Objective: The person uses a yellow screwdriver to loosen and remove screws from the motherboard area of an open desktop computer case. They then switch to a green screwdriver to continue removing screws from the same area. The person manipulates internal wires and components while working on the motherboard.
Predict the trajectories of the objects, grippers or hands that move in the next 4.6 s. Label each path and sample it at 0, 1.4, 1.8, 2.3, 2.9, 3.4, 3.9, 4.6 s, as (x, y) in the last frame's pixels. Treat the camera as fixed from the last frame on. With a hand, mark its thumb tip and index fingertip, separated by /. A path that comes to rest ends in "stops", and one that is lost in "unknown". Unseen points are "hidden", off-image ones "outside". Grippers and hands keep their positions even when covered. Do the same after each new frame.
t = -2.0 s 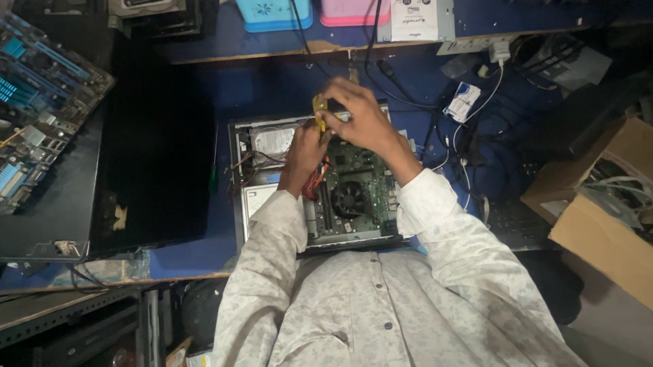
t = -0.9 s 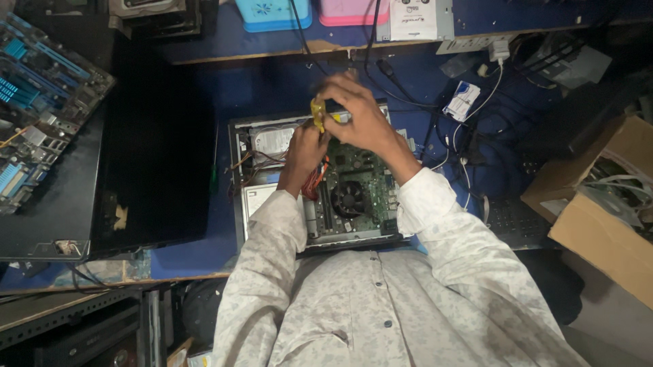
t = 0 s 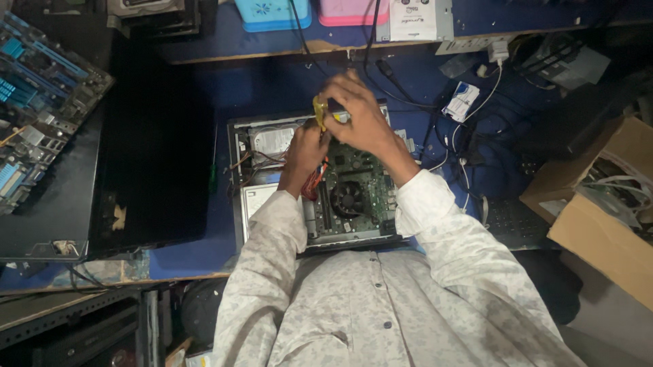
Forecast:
yellow screwdriver: (320, 115) (309, 107) (298, 108) (288, 93) (275, 57) (283, 22) (304, 41) (242, 90)
left hand: (329, 133)/(323, 127) (320, 122)/(315, 114) (310, 123)/(306, 114) (300, 109)/(296, 105) (288, 80)/(279, 77) (290, 45)/(285, 42) (313, 58)/(311, 51) (252, 95)/(243, 94)
right hand: (323, 115)/(323, 102) (319, 101)/(302, 88) (302, 102)/(280, 88) (281, 88)/(268, 70) (266, 46)/(256, 28) (284, 14)/outside (304, 39)/(293, 19) (238, 92)/(226, 78)

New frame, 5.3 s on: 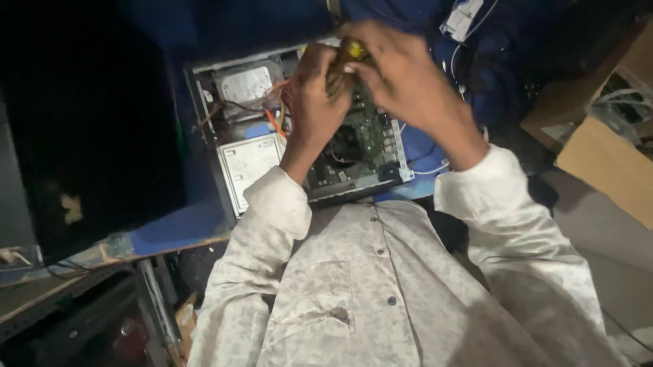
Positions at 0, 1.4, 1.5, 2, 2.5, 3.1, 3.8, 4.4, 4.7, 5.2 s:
yellow screwdriver: (349, 56) (404, 3) (403, 1) outside outside outside outside outside (357, 39) (318, 54)
left hand: (343, 73)/(336, 64) (389, 31)/(384, 12) (386, 28)/(383, 10) (376, 27)/outside (369, 15)/outside (365, 7)/outside (355, 2)/outside (373, 12)/outside (344, 75)/(340, 36) (316, 81)/(309, 51)
right hand: (356, 70)/(346, 34) (408, 13)/outside (403, 10)/outside (400, 0)/outside outside outside outside outside (360, 58)/outside (319, 62)/(307, 17)

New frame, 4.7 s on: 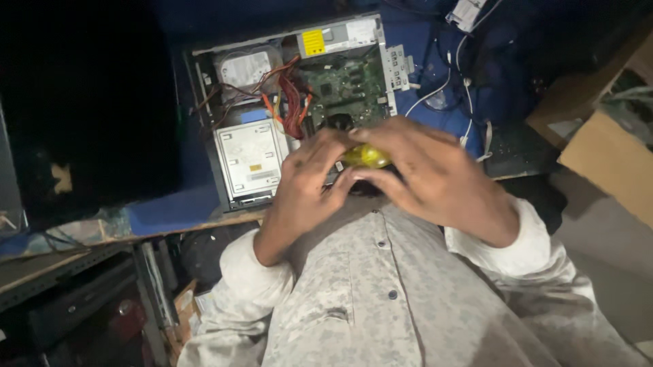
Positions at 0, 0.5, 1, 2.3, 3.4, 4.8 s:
yellow screwdriver: (361, 156) (333, 147) (331, 147) (335, 57) (320, 41) (401, 106)
left hand: (352, 171)/(349, 147) (331, 158)/(326, 138) (336, 152)/(337, 134) (339, 77)/(340, 56) (331, 65)/(322, 50) (327, 105)/(333, 87)
right hand: (361, 179)/(366, 136) (332, 163)/(324, 132) (353, 152)/(331, 131) (346, 64)/(332, 22) (331, 42)/(310, 1) (439, 120)/(452, 80)

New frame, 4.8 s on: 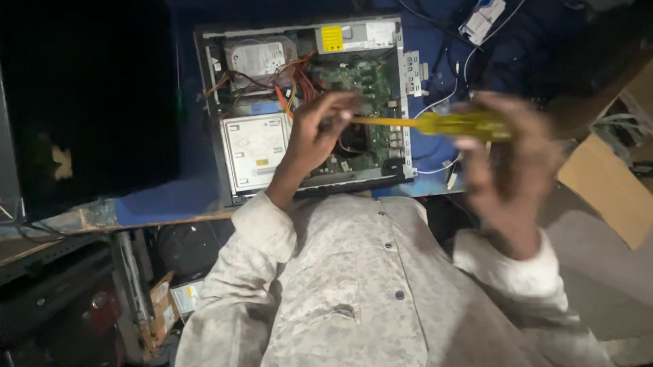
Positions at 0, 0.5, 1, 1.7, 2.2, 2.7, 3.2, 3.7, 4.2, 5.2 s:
yellow screwdriver: (434, 124) (473, 164) (465, 162) (463, 162) (460, 156) (439, 153) (423, 139) (424, 145) (482, 135) (466, 58)
left hand: (350, 111)/(356, 94) (323, 171)/(327, 163) (329, 170)/(337, 160) (330, 138)/(341, 124) (330, 133)/(340, 121) (368, 138)/(379, 124) (415, 151)/(430, 133) (412, 157)/(427, 147) (339, 115)/(344, 100) (297, 107)/(295, 94)
right hand: (468, 141)/(487, 107) (510, 171)/(536, 156) (495, 169)/(518, 155) (493, 172)/(516, 153) (489, 163)/(509, 145) (459, 164)/(460, 135) (438, 154)/(442, 125) (422, 156)/(448, 136) (503, 138)/(533, 132) (489, 50)/(523, 44)

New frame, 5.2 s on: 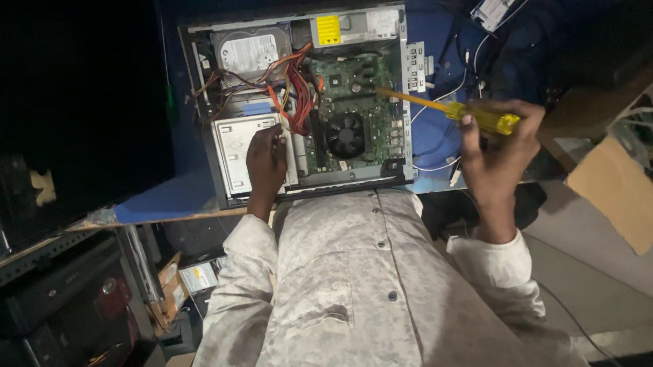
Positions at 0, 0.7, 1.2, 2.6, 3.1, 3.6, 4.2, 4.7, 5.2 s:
yellow screwdriver: (449, 109) (421, 109) (500, 100) (461, 110) stops
green screwdriver: (170, 102) (170, 102) (170, 102) (170, 102) (170, 102) hidden hidden hidden (253, 165)
white cable with tag: (451, 161) (451, 161) (451, 161) (451, 161) (451, 161) (469, 114) (452, 123) stops
left hand: (281, 140)/(278, 127) (282, 142)/(281, 128) (281, 143)/(280, 129) (279, 144)/(280, 130) (284, 142)/(283, 130) (285, 153)/(284, 140) (186, 145)/(170, 130) (190, 148)/(159, 139) (264, 185)/(248, 171)
right hand: (467, 114)/(501, 113) (439, 116)/(461, 109) (534, 141)/(549, 146) (485, 157)/(504, 164) (498, 156)/(506, 152) (472, 141)/(485, 127) (438, 163)/(443, 150) (444, 170)/(449, 163) (480, 140)/(485, 133)

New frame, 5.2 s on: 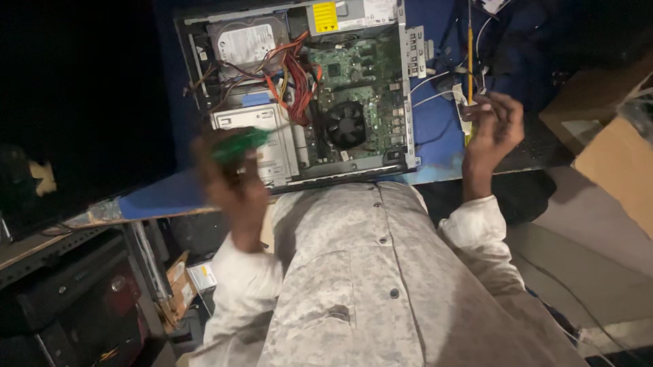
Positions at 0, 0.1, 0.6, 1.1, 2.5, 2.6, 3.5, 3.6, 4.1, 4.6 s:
green screwdriver: (245, 143) (292, 131) (291, 141) (291, 147) (322, 163) (324, 165) (316, 173) (317, 167) (319, 169) hidden
left hand: (247, 146)/(229, 131) (292, 132)/(276, 118) (298, 144)/(290, 135) (300, 148)/(292, 142) (334, 167)/(330, 153) (333, 167)/(331, 152) (332, 177)/(326, 153) (329, 167)/(321, 147) (326, 173)/(331, 160) (315, 172)/(325, 162)
right hand: (487, 103)/(492, 94) (485, 101)/(490, 94) (476, 110)/(478, 104) (476, 114)/(477, 107) (335, 150)/(316, 146) (332, 155)/(317, 151) (326, 157)/(313, 164) (335, 157)/(321, 153) (326, 162)/(314, 166) (321, 166)/(312, 176)

